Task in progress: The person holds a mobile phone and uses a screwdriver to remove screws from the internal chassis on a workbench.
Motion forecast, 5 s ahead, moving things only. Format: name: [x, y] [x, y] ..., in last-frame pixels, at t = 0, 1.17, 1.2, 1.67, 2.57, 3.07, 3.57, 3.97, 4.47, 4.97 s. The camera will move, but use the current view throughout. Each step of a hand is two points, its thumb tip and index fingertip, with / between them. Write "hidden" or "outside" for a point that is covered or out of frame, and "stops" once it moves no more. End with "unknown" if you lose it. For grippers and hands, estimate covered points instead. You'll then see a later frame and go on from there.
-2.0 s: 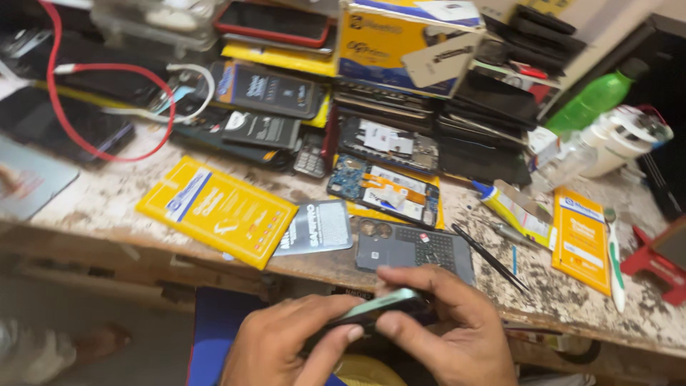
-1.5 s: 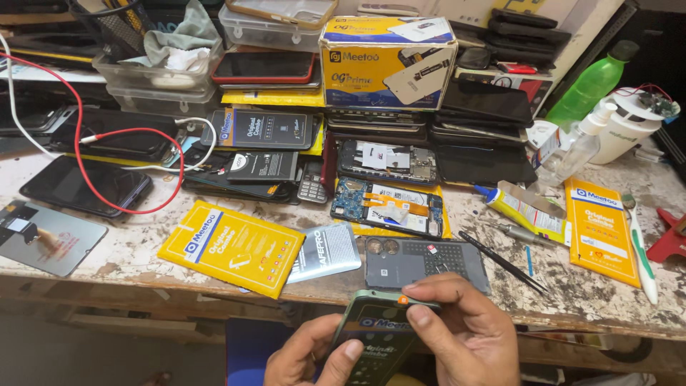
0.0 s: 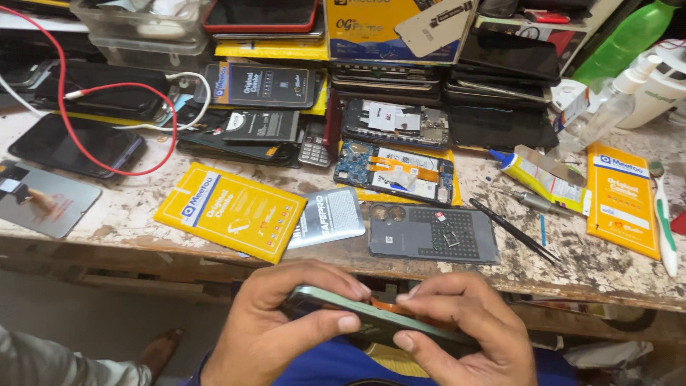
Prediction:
mint green phone with back cover removed: [377, 321] [359, 313] [358, 314] [372, 318] [344, 292] [331, 298] [342, 269] [361, 247] stops
silver precision screwdriver: [539, 204] [539, 204] [539, 204] [539, 204] [539, 204] [539, 204] [539, 204] [539, 204] [538, 212] [583, 229]
left hand: [346, 324]/[351, 298] [306, 318]/[301, 294] [304, 319]/[299, 294] [297, 328]/[321, 258] [337, 321]/[335, 279] [327, 314]/[321, 273] [337, 273]/[334, 240] [356, 247]/[358, 217] [353, 237]/[361, 212] [357, 236]/[331, 180]
right hand: [401, 336]/[411, 305] [453, 328]/[464, 295] [459, 327]/[466, 298] [408, 374]/[416, 359] [368, 348]/[394, 291] [347, 339]/[372, 287] [418, 346]/[429, 310] [535, 287]/[539, 273] [535, 217]/[544, 204] [568, 247]/[580, 216]

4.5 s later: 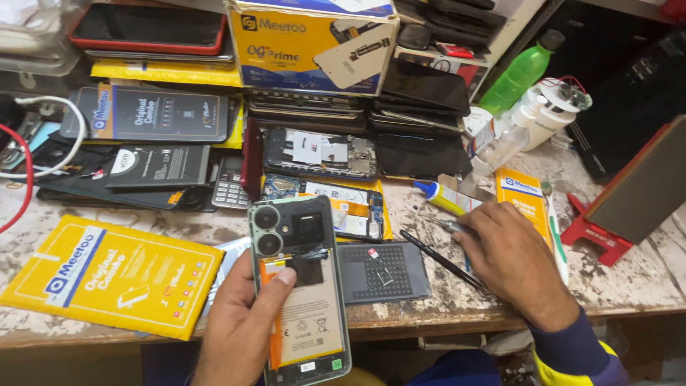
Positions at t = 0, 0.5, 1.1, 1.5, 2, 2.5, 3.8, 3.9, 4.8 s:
mint green phone with back cover removed: [300, 289] [301, 294] [310, 298] [310, 299] [306, 298] [308, 299] [311, 299] stops
silver precision screwdriver: [460, 228] [501, 246] [444, 253] [442, 257] [411, 276] [391, 290] [403, 283] [419, 267] [390, 238]
left hand: [287, 278]/[293, 247] [291, 279]/[255, 216] [305, 282]/[317, 247] [305, 282]/[319, 248] [321, 287]/[329, 261] [317, 283]/[322, 271] [317, 280]/[322, 275] [318, 281]/[323, 278] [320, 290]/[323, 286]
right hand: [458, 235]/[464, 222] [491, 265]/[496, 234] [434, 259]/[461, 231] [433, 263]/[456, 236] [399, 287]/[434, 260] [377, 298]/[413, 277] [394, 293]/[429, 269] [406, 278]/[440, 253] [389, 252]/[388, 224]

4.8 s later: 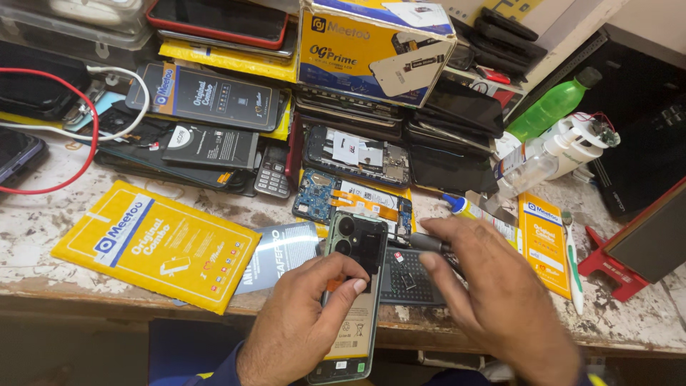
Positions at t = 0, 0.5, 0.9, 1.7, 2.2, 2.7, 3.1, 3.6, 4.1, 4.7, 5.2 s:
mint green phone with back cover removed: [349, 296] [349, 292] [347, 293] [345, 291] [349, 290] [347, 291] [349, 291] [348, 290] [345, 296] [341, 297] [335, 298]
silver precision screwdriver: [432, 244] [420, 226] [424, 227] [415, 227] [418, 281] [408, 281] [407, 283] [415, 280] [378, 232] [372, 228] [354, 230]
left hand: [359, 285]/[359, 281] [354, 278]/[354, 277] [355, 282]/[356, 280] [352, 279]/[352, 278] [355, 277]/[357, 273] [354, 279]/[354, 274] [353, 279]/[355, 275] [354, 280]/[360, 265] [351, 288]/[360, 275] [348, 289]/[355, 280] [342, 292]/[353, 281]
right hand: [433, 258]/[437, 230] [423, 243]/[420, 211] [423, 243]/[412, 204] [418, 241]/[409, 203] [428, 293]/[435, 271] [415, 293]/[421, 269] [415, 296]/[422, 274] [424, 292]/[435, 274] [386, 245]/[393, 226] [377, 243]/[379, 215] [361, 247]/[383, 222]

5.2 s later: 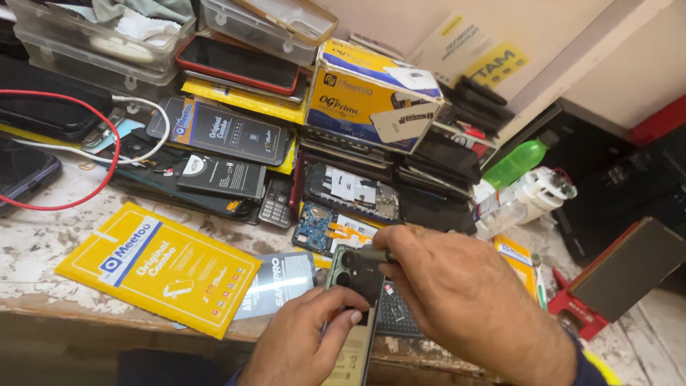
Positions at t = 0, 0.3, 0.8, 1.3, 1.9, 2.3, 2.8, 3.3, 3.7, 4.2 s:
mint green phone with back cover removed: [349, 321] [355, 321] [357, 325] [356, 321] [360, 324] [359, 321] [360, 320] [352, 313] [354, 297] [353, 300]
silver precision screwdriver: [377, 255] [381, 244] [382, 252] [382, 244] [383, 231] [377, 237] [376, 237] [451, 247] [449, 323] [452, 319]
left hand: [357, 315]/[366, 305] [361, 312]/[369, 306] [362, 314]/[368, 307] [363, 310]/[371, 306] [366, 309]/[372, 305] [365, 308]/[372, 304] [364, 308]/[368, 303] [354, 295]/[362, 286] [358, 310]/[363, 276] [367, 303]/[367, 287]
right hand: [384, 270]/[402, 249] [386, 263]/[404, 245] [384, 263]/[401, 246] [376, 258]/[378, 236] [385, 266]/[381, 242] [384, 271]/[380, 245] [377, 259]/[383, 236] [439, 266]/[455, 243] [443, 327]/[459, 317] [445, 324]/[467, 314]

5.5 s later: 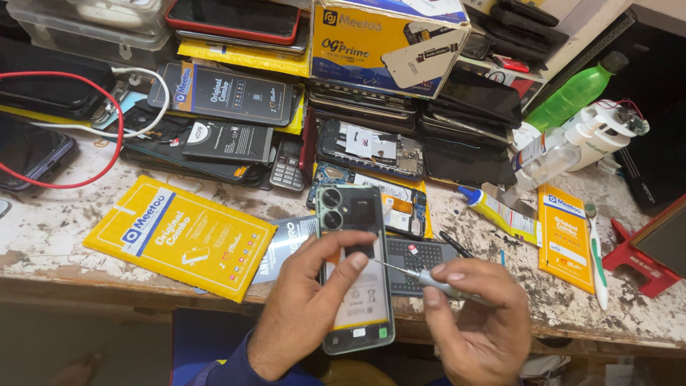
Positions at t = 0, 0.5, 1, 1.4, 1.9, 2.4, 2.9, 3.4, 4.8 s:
mint green phone with back cover removed: [355, 268] [339, 233] stops
silver precision screwdriver: [431, 280] [446, 296] [440, 286] [435, 284] [429, 279] [428, 280] [436, 281] [436, 281] [428, 275]
left hand: [359, 262]/[368, 241] [348, 270]/[350, 216] [350, 272]/[351, 216] [350, 272]/[351, 218] [349, 272]/[351, 219] [349, 271]/[349, 217] stops
right hand: [428, 291]/[459, 278] [446, 307]/[465, 292] [438, 294]/[451, 281] [436, 294]/[446, 283] [431, 291]/[433, 270] [435, 300]/[424, 269] [443, 296]/[436, 275] [444, 296]/[437, 275] [430, 291]/[425, 268]

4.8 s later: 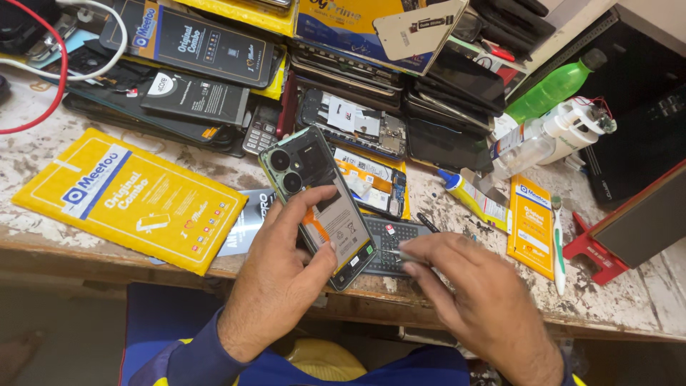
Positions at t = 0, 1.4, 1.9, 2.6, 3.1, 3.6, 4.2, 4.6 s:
silver precision screwdriver: [412, 256] [413, 250] [418, 250] [418, 248] [418, 245] [419, 249] [448, 253] [440, 256]
left hand: [328, 248]/[329, 191] [325, 246]/[329, 193] [341, 254]/[334, 184] [340, 251]/[332, 182] [338, 250]/[332, 183] [337, 249]/[330, 179] stops
right hand: [413, 272]/[409, 249] [415, 261]/[410, 231] [417, 266]/[408, 232] [417, 260]/[413, 234] [413, 258]/[417, 226] [413, 257]/[409, 232] [440, 251]/[450, 242] [432, 253]/[441, 245]

